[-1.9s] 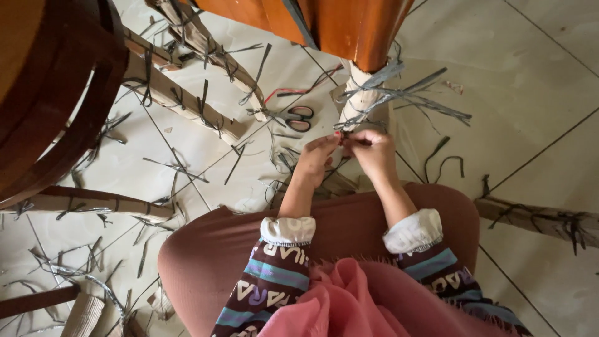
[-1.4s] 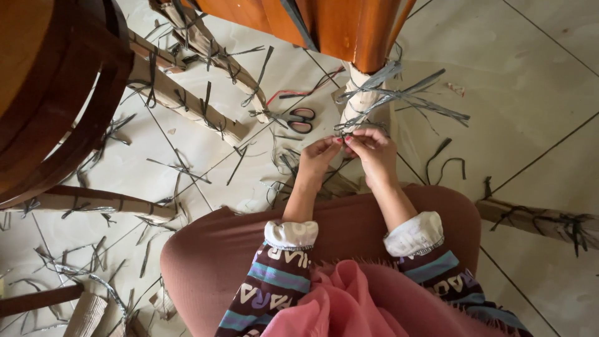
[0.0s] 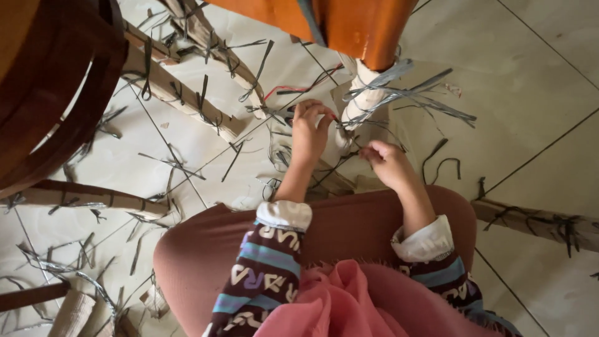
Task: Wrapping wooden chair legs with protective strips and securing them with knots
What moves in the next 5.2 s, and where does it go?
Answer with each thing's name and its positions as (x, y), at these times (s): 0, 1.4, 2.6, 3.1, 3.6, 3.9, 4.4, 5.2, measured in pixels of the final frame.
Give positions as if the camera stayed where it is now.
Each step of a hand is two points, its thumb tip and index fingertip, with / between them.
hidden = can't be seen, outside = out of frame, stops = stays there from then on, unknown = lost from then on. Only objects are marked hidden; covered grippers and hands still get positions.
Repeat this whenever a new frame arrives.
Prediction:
dark raffia strip with pale tip: hidden (311, 152) (390, 110) (341, 129) (351, 148) stops
left hand: (332, 113)/(330, 114) (310, 202)/(306, 180) (311, 152)/(304, 138) (326, 149)/(330, 140) (350, 154)/(348, 150) (355, 147)/(355, 147) (353, 151)/(348, 145) (353, 156)/(347, 147)
right hand: (365, 153)/(363, 156) (312, 152)/(312, 155) (400, 117)/(398, 111) (361, 125)/(361, 130) (366, 153)/(361, 153) (354, 166)/(356, 174) (355, 148)/(358, 142) (359, 137)/(369, 149)

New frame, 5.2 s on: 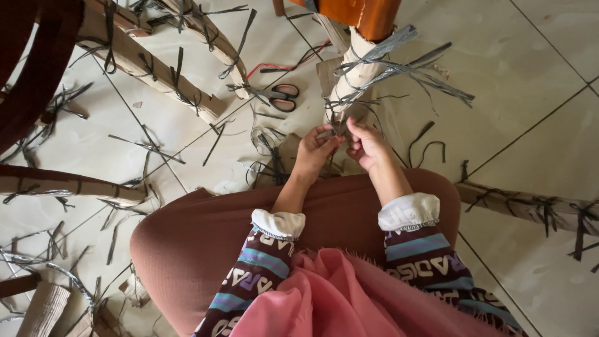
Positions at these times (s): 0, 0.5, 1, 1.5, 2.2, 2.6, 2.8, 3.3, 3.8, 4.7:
dark raffia strip with pale tip: (337, 129) (351, 110) (352, 114) (356, 121) (346, 122) (342, 121) (340, 119) (337, 121) (337, 122) (330, 121)
left hand: (339, 137)/(333, 127) (318, 129)/(317, 126) (323, 120)/(328, 131) (339, 125)/(336, 121) (338, 120)/(338, 123) (337, 127)/(337, 125) (336, 128)/(336, 124) (337, 123)/(338, 129) (337, 127)/(337, 126) (302, 192)/(293, 179)
right hand: (345, 117)/(355, 130) (365, 94)/(372, 100) (350, 120)/(356, 125) (352, 128)/(353, 125) (345, 132)/(345, 127) (342, 123)/(340, 119) (337, 121)/(337, 116) (332, 127)/(340, 123) (334, 128)/(342, 130) (346, 150)/(352, 165)

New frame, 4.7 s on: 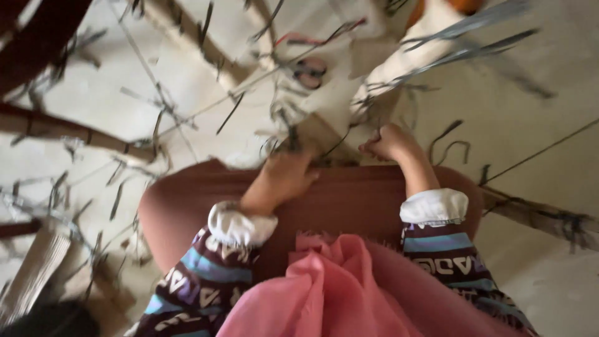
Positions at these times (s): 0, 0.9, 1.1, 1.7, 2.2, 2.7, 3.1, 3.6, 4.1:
dark raffia strip: (341, 142) (321, 138) (307, 146) (345, 132) (354, 133) (428, 109) (398, 91) (367, 101) (362, 108)
left hand: (318, 176)/(310, 161) (314, 185)/(312, 186) (322, 175)/(314, 147) (314, 143)/(317, 153) (337, 136)/(338, 143) (337, 165)/(332, 136) (334, 148)/(336, 143) (341, 105)/(347, 81) (340, 115)/(341, 113)
right hand: (368, 138)/(371, 155) (334, 131)/(335, 131) (317, 138)/(320, 138) (372, 144)/(375, 129) (378, 137)/(376, 134) (444, 115)/(442, 111) (412, 92)/(406, 86) (379, 103)/(383, 91) (375, 105)/(370, 101)

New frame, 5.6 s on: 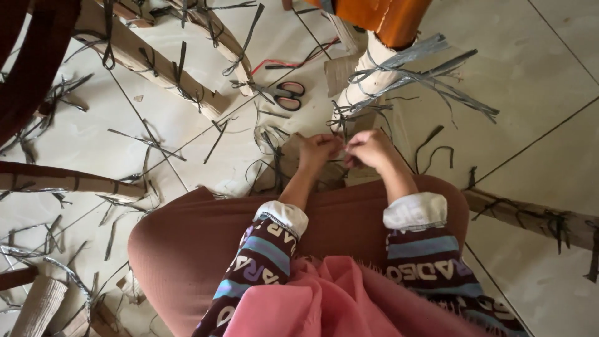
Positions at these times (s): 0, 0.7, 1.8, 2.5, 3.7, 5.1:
left hand: (337, 140)/(336, 138) (335, 138)/(331, 134) (335, 146)/(334, 142) (314, 131)/(319, 134) (333, 133)/(330, 131) (333, 134)/(331, 132)
right hand: (351, 149)/(348, 149) (338, 142)/(339, 138) (337, 140)/(334, 139) (342, 142)/(342, 148) (343, 143)/(344, 143) (330, 149)/(332, 154)

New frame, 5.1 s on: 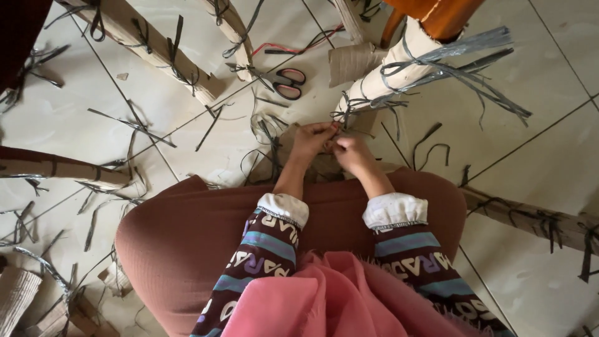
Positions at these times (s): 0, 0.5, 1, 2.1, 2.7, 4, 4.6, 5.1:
left hand: (336, 128)/(333, 125) (331, 127)/(332, 125) (333, 127)/(333, 132) (329, 134)/(336, 126) (332, 128)/(328, 126) (332, 127)/(335, 124) (321, 125)/(324, 122) (317, 149)/(315, 146)
right hand: (333, 144)/(333, 149) (340, 134)/(345, 129) (339, 127)/(337, 140) (333, 133)/(335, 142) (336, 130)/(336, 128) (343, 128)/(343, 127) (357, 127)/(357, 121) (344, 153)/(344, 149)

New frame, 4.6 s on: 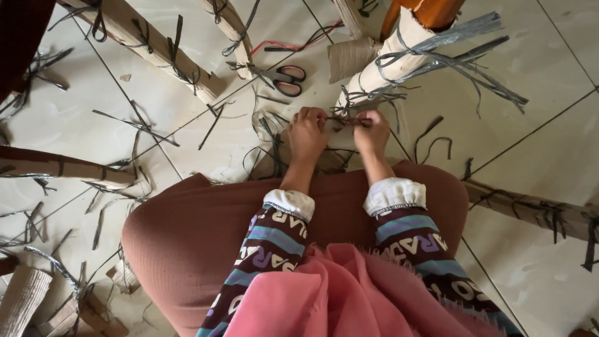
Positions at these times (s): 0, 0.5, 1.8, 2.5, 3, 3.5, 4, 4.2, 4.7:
thin black raffia strip: hidden (333, 149) (316, 152) (316, 151) (319, 151) (320, 154) hidden hidden hidden
looped dark raffia strand: (275, 150) (275, 150) (275, 150) (275, 150) (275, 141) (283, 147) (323, 135) (331, 124) (345, 122)
left hand: (321, 121)/(324, 119) (318, 146)/(316, 143) (325, 187)/(325, 181) (326, 183)/(331, 176) (299, 156)/(285, 142) (310, 164)/(301, 157) (308, 143)/(314, 137) (307, 138)/(310, 135) (295, 133)/(302, 136)
right hand: (358, 123)/(357, 117) (345, 149)/(345, 145) (336, 152)/(336, 149) (332, 154)/(332, 151) (327, 158)/(331, 153) (325, 157)/(326, 143) (332, 129)/(335, 133) (352, 113)/(359, 111) (398, 101)/(386, 112)

